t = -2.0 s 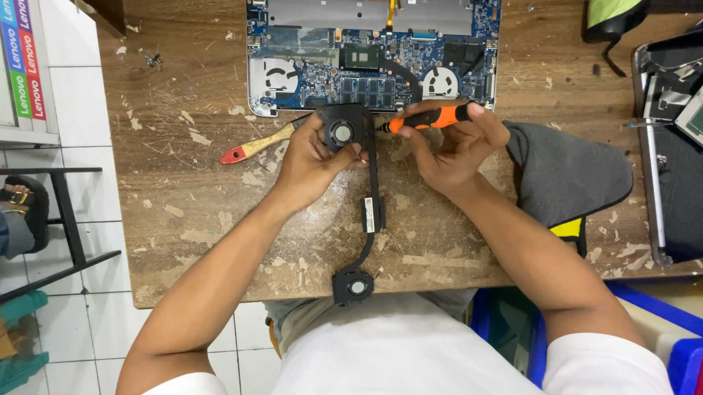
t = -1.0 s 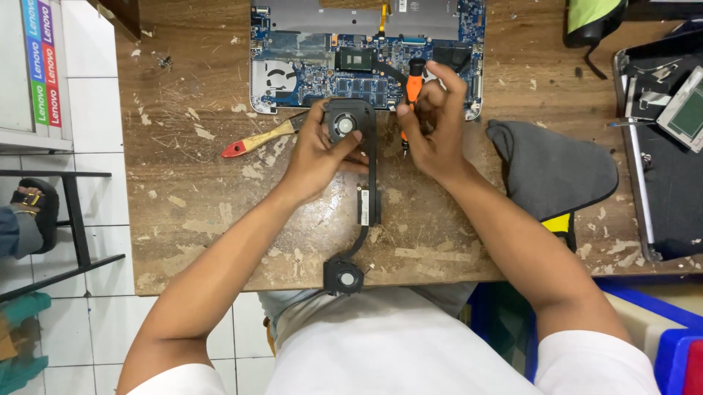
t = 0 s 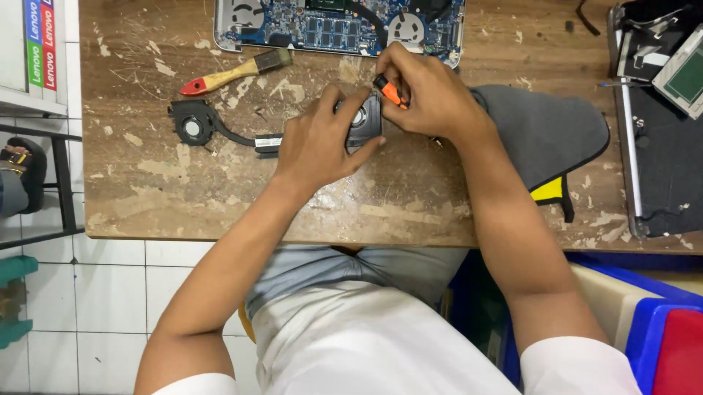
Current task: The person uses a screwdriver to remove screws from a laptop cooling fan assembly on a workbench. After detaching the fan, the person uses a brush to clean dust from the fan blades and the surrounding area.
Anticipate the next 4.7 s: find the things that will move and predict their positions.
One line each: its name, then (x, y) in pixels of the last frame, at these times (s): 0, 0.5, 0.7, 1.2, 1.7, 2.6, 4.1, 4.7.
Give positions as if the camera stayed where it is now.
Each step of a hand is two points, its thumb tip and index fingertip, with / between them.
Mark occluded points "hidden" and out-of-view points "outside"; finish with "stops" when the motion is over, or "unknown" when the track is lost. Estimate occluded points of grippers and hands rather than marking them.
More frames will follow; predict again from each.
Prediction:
black dual cooling fan assembly: (270, 144) (268, 149) (268, 149) (264, 149) (326, 153) (252, 145) (247, 143) (331, 151)
orange and black screwdriver: (398, 100) (400, 87) (397, 80) (397, 81) (409, 78) (417, 88) stops
grey and yellow cloth: (544, 137) (544, 137) (544, 137) (544, 137) (544, 137) (467, 165) (459, 141) (494, 157)
left hand: (384, 138)/(364, 91) (386, 151)/(364, 110) (384, 154)/(365, 110) (379, 167)/(366, 110) (350, 169)/(357, 112) (347, 163)/(350, 118) (335, 160)/(348, 82) (335, 158)/(356, 99)
right hand: (393, 100)/(382, 73) (385, 90)/(386, 77) (378, 92)/(384, 75) (375, 97)/(382, 85) (376, 92)/(397, 73) (422, 149)/(429, 139) (346, 126)/(351, 122) (392, 139)/(393, 127)

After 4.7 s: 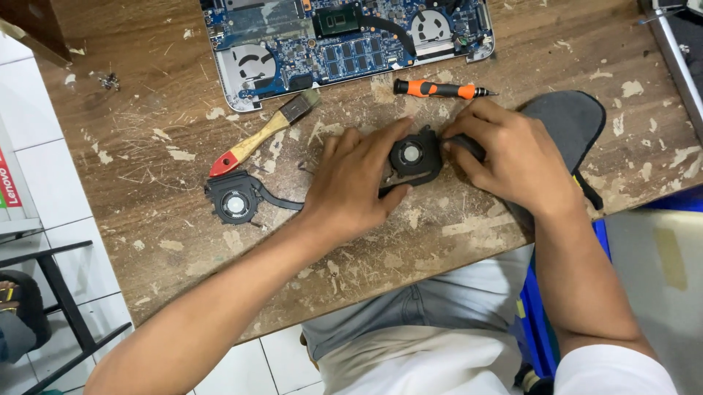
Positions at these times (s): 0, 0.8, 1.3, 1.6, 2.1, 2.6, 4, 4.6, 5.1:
black dual cooling fan assembly: (390, 184) (390, 188) (285, 204) (272, 204) (272, 204) (329, 200) (327, 206) stops
grey and yellow cloth: (560, 134) (546, 158) (499, 172) (484, 175) (530, 177) (497, 179) (428, 198) (433, 199) (427, 199)
paintbrush with red-tipped wooden handle: (266, 132) (266, 132) (266, 132) (266, 132) (266, 132) (266, 132) (266, 132) (256, 116) (251, 116)
left hand: (403, 192)/(407, 122) (410, 189)/(411, 132) (377, 149)/(402, 121) (365, 140)/(393, 117) (320, 165)/(309, 179) (254, 201)/(213, 181) (257, 203)/(220, 190) (227, 131)/(214, 103) (244, 198)/(220, 178)
right hand: (457, 152)/(453, 138) (442, 175)/(438, 171) (387, 197)/(389, 196) (381, 198)/(379, 195) (436, 182)/(432, 171) (399, 196)/(398, 182) (338, 216)/(335, 205) (349, 207)/(345, 198) (350, 206)/(346, 195)

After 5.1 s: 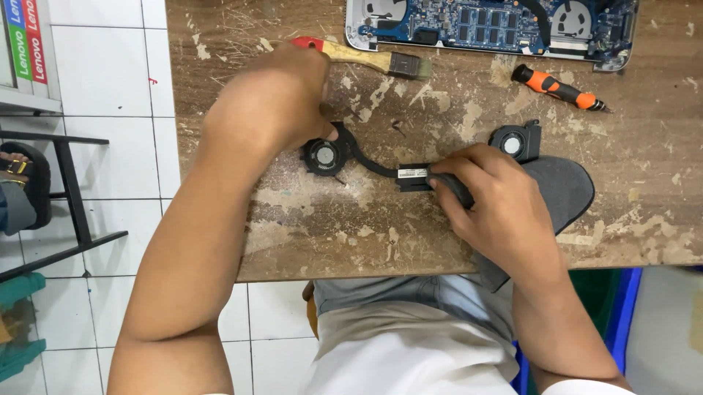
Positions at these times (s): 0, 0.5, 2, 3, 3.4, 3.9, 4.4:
black dual cooling fan assembly: (413, 177) (338, 153) (462, 181) stops
orange and black screwdriver: (560, 90) (560, 90) (560, 90) (569, 101) (582, 99) (566, 130) (565, 120)
grey and yellow cloth: (556, 195) (481, 146) (678, 221) outside stops
left hand: (330, 141)/(309, 113) (308, 133)/(305, 110) (415, 201)/(433, 138) (437, 193)/(432, 161) (412, 94)/(414, 55) (403, 85)/(405, 43) (408, 81)/(400, 54)
right hand: (436, 181)/(435, 169) (362, 163)/(359, 150) (606, 169)/(602, 156) (569, 106)/(570, 87) (586, 105)/(587, 85) (552, 135)/(546, 114) (544, 123)/(552, 100)

